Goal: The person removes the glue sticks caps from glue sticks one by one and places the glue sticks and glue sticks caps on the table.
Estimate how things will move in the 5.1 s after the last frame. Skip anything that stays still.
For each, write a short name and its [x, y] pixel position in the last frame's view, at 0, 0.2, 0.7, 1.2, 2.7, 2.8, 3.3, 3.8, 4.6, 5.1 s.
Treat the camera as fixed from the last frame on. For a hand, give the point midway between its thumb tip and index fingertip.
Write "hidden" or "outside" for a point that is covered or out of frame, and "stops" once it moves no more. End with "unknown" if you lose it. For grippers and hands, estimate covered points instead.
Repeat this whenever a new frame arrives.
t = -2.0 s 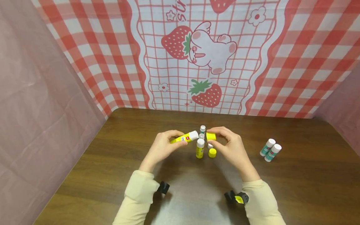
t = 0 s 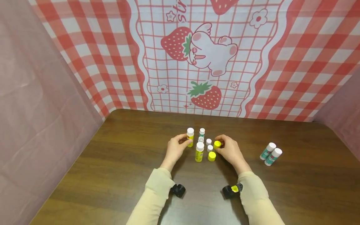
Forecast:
teal and white glue stick: [272, 159] [272, 159] [272, 159] [272, 159] [272, 159] [272, 159] [263, 160] [240, 159] [229, 151] [218, 144]
white glue stick cap: [277, 153] [277, 153] [277, 153] [277, 153] [277, 153] [278, 152] [269, 152] [249, 152] [240, 148] [229, 142]
left hand: [194, 137] [194, 137] [194, 137] [190, 129] [243, 154] [246, 157] [246, 162] [244, 159] [235, 151] [223, 144]
right hand: [219, 143] [219, 143] [220, 144] [228, 139] [280, 150] [279, 150] [270, 151] [251, 150] [243, 147] [232, 142]

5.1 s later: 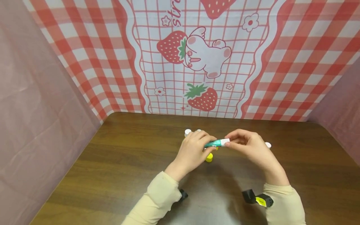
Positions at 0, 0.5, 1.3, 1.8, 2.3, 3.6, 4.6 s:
teal and white glue stick: [214, 144] [208, 144] [194, 134] [187, 131] [189, 144] [188, 150] [187, 150]
white glue stick cap: [225, 142] [219, 141] [221, 140] [221, 148] [219, 153] [218, 155] [217, 155]
left hand: [219, 145] [212, 144] [199, 133] [190, 129] [192, 140] [191, 148] [191, 148]
right hand: [228, 142] [221, 141] [224, 139] [223, 146] [221, 151] [220, 153] [227, 148]

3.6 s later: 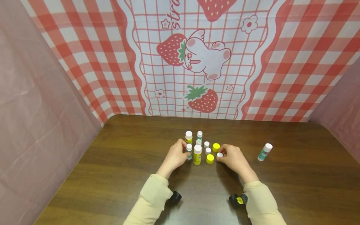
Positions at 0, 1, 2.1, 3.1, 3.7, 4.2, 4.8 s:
teal and white glue stick: [263, 154] [263, 154] [263, 155] [223, 151] [216, 149] [210, 150] [204, 145]
white glue stick cap: [268, 148] [268, 148] [268, 147] [234, 145] [228, 144] [223, 146] [224, 143]
left hand: [192, 150] [192, 150] [218, 152] [225, 151] [223, 149] [217, 149] [210, 145]
right hand: [221, 155] [228, 149] [267, 143] [234, 142] [229, 142] [225, 143] [225, 142]

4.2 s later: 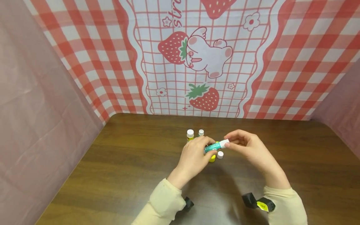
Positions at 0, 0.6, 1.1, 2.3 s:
teal and white glue stick: [213, 148] [207, 143] [189, 132] [180, 143]
left hand: [219, 148] [212, 143] [195, 132] [184, 143]

